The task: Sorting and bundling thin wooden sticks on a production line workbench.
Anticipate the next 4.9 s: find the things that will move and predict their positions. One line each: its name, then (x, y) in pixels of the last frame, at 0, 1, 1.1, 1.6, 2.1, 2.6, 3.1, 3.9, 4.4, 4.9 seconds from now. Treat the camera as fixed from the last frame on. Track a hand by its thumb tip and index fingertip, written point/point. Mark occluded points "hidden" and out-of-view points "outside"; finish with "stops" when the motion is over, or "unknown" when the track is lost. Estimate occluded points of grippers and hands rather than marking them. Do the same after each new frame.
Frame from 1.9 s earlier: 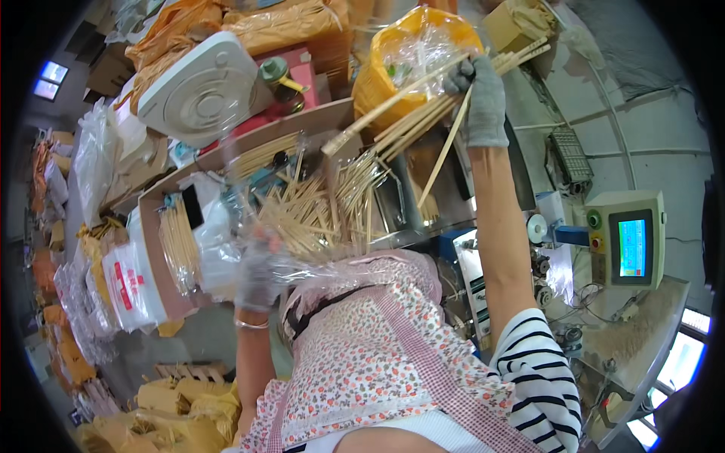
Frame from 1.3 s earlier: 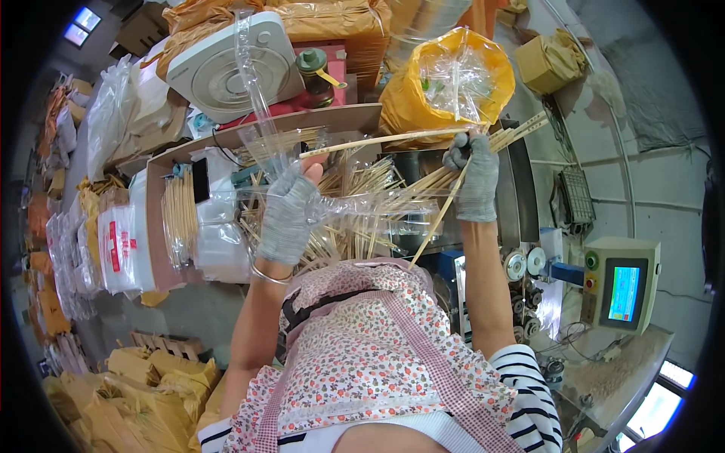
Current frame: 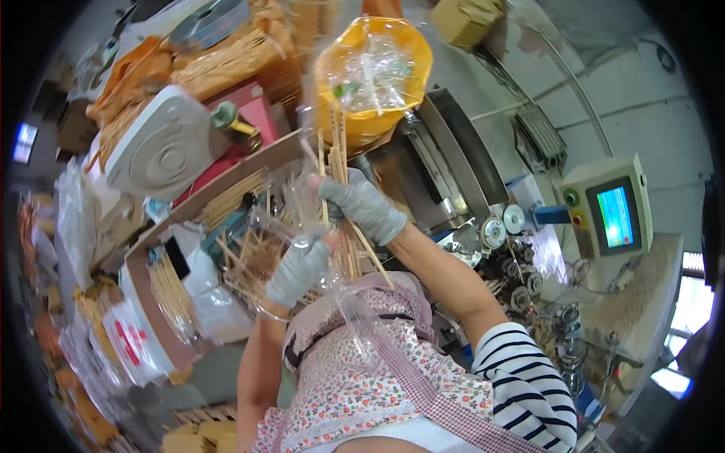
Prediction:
bundle of bare wooden sticks: (342, 193) (379, 202) (406, 211) (394, 205) stops
wrapped pair of wooden sticks: hidden hidden hidden hidden (282, 247) (263, 282) (233, 262) (389, 183) hidden hidden
wrapped pair of wooden sticks: hidden hidden hidden hidden hidden hidden hidden hidden (346, 254) (301, 241)
left hand: (329, 244)/(334, 246) (319, 59)/(308, 60) (340, 77)/(327, 77) (234, 172)/(225, 172) (282, 265)/(292, 263) (229, 250)/(245, 253) (244, 272)/(261, 283) (210, 289)/(217, 299) (283, 320)/(284, 324) (273, 290)/(292, 290)
right hand: (332, 169)/(325, 176) (383, 205)/(391, 202) (397, 207)/(406, 201) (337, 262)/(340, 257) (315, 279)/(320, 285) (310, 314)/(312, 319) (277, 255)/(280, 249) (407, 170)/(407, 168) (354, 246)/(355, 237) (297, 207)/(291, 218)

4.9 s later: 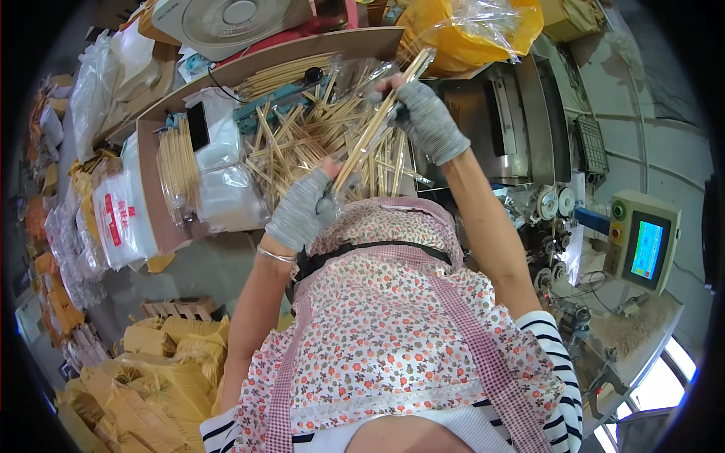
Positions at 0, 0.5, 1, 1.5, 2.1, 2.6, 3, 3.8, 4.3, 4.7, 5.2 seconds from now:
wrapped pair of wooden sticks: (376, 122) (390, 120) (396, 121) (388, 114) (404, 92) (260, 116) (275, 118) (280, 123) (257, 184) (291, 162) (321, 134)
single thin wooden stick: hidden hidden hidden hidden (457, 58) (465, 79) (416, 132) (405, 133) (464, 123) hidden hidden
left hand: (330, 164)/(349, 172) (349, 159)/(364, 164) (374, 169)/(386, 174) (360, 160)/(372, 166) (327, 174)/(337, 182) (276, 180)/(284, 178) (268, 166)/(279, 173) (282, 173)/(293, 166) (262, 204)/(271, 203) (312, 190)/(313, 186) (338, 158)/(345, 162)
right hand: (398, 80)/(381, 91) (404, 78)/(397, 89) (420, 64)/(412, 77) (415, 65)/(408, 72) (511, 17)/(512, 23) (499, 36)/(486, 47) (422, 127)/(410, 108) (416, 126)/(399, 121) (459, 127)/(467, 127) (398, 169)/(407, 168) (408, 164)/(406, 164)

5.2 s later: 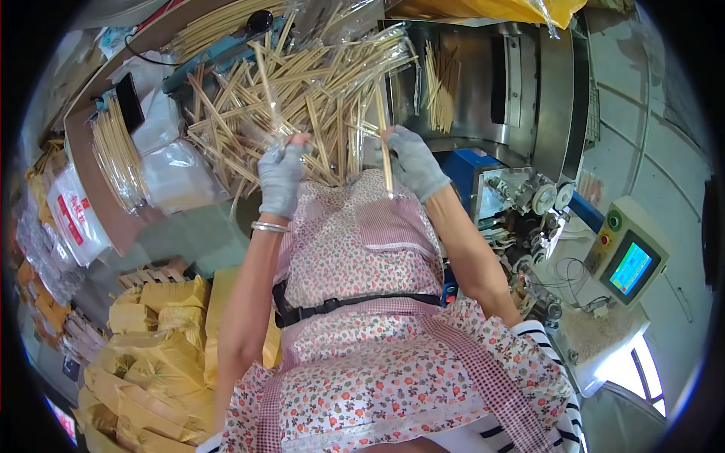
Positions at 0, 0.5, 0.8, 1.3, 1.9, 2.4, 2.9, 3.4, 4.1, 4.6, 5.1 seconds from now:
wrapped pair of wooden sticks: (272, 102) (272, 85) (189, 147) (173, 138) (212, 149) (208, 232) hidden hidden hidden hidden hidden
bunch of plastic-wrapped sticks: hidden hidden hidden hidden hidden hidden (242, 106) (226, 122) (409, 11) (268, 186) (290, 178)
left hand: (296, 135)/(305, 137) (290, 119)/(300, 122) (205, 158)/(202, 161) (208, 144)/(210, 147) (242, 174)/(257, 176) (235, 236)/(242, 242) (240, 163)/(250, 154) (323, 233)/(312, 216) (292, 290)/(297, 281) (154, 105)/(191, 81) (143, 100)/(174, 69)
right hand: (388, 138)/(385, 137) (406, 123)/(405, 126) (383, 130)/(395, 120) (293, 165)/(295, 155) (255, 166)/(263, 155) (227, 86)/(231, 87) (243, 145)/(252, 142) (203, 105)/(210, 123) outside (259, 183)/(266, 175) (296, 188)/(302, 198)

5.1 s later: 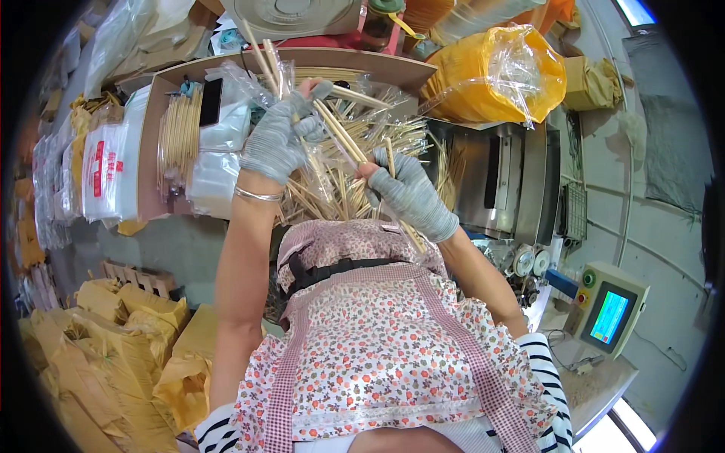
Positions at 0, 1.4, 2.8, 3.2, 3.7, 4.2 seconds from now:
bunch of plastic-wrapped sticks: (362, 164) (434, 176) (367, 160) (373, 162) (372, 155) (368, 144)
left hand: (302, 83)/(321, 80) (279, 126)/(284, 131) (349, 122)/(350, 123) (350, 122)/(362, 120) (361, 121)/(345, 122) (364, 101)/(353, 105)
right hand: (367, 166)/(363, 181) (426, 170)/(425, 175) (369, 174)/(365, 178) (378, 175)/(374, 181) stops

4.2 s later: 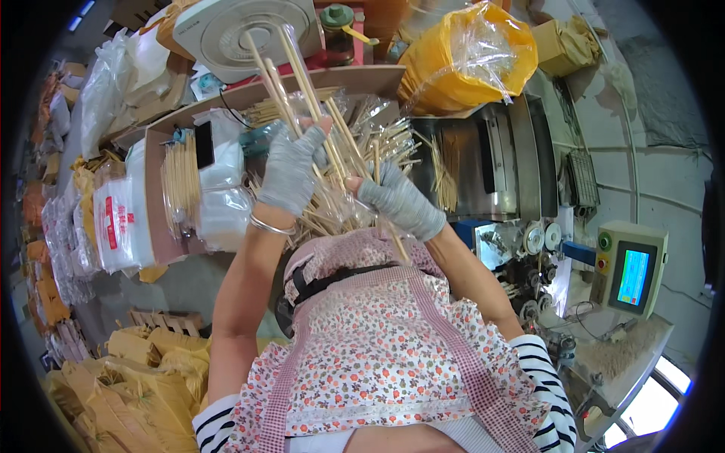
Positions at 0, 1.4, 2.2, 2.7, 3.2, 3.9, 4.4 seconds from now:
bunch of plastic-wrapped sticks: (340, 159) (345, 165) (347, 33) (461, 46) hidden hidden hidden
wrapped pair of wooden sticks: hidden hidden hidden hidden hidden (446, 113) (429, 145)
left hand: (327, 120)/(318, 126) (357, 158)/(355, 161) (360, 13)/(359, 15) (484, 31)/(475, 33) (417, 19)/(412, 8) (343, 191)/(336, 182) (396, 133)/(407, 125)
right hand: (354, 182)/(357, 192) (431, 89)/(416, 63) (461, 193)/(461, 191) (451, 173)/(462, 172) (421, 163)/(431, 150) (465, 118)/(465, 120) (463, 149)/(461, 153)

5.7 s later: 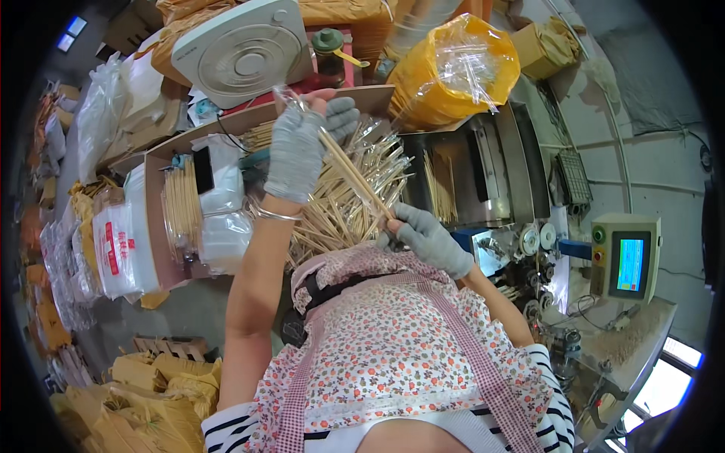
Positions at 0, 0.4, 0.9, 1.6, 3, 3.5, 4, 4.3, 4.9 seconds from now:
wrapped pair of wooden sticks: (346, 164) (342, 171) (347, 170) (380, 144) (476, 231) (433, 206) (437, 191) (445, 184) hidden
left hand: (322, 98)/(334, 95) (297, 96)/(316, 112) (272, 106)/(286, 119) (238, 107)/(239, 107) (481, 22)/(473, 16) (317, 126)/(318, 130) (284, 247)/(285, 252) (278, 266)/(279, 274) (293, 222)/(294, 233)
right hand: (393, 224)/(380, 223) (387, 230)/(390, 242) (404, 182)/(379, 200) (481, 161)/(467, 163) (496, 219)/(494, 220) (429, 219)/(418, 220) (435, 196)/(429, 197) (449, 192)/(453, 190) (342, 207)/(349, 205)

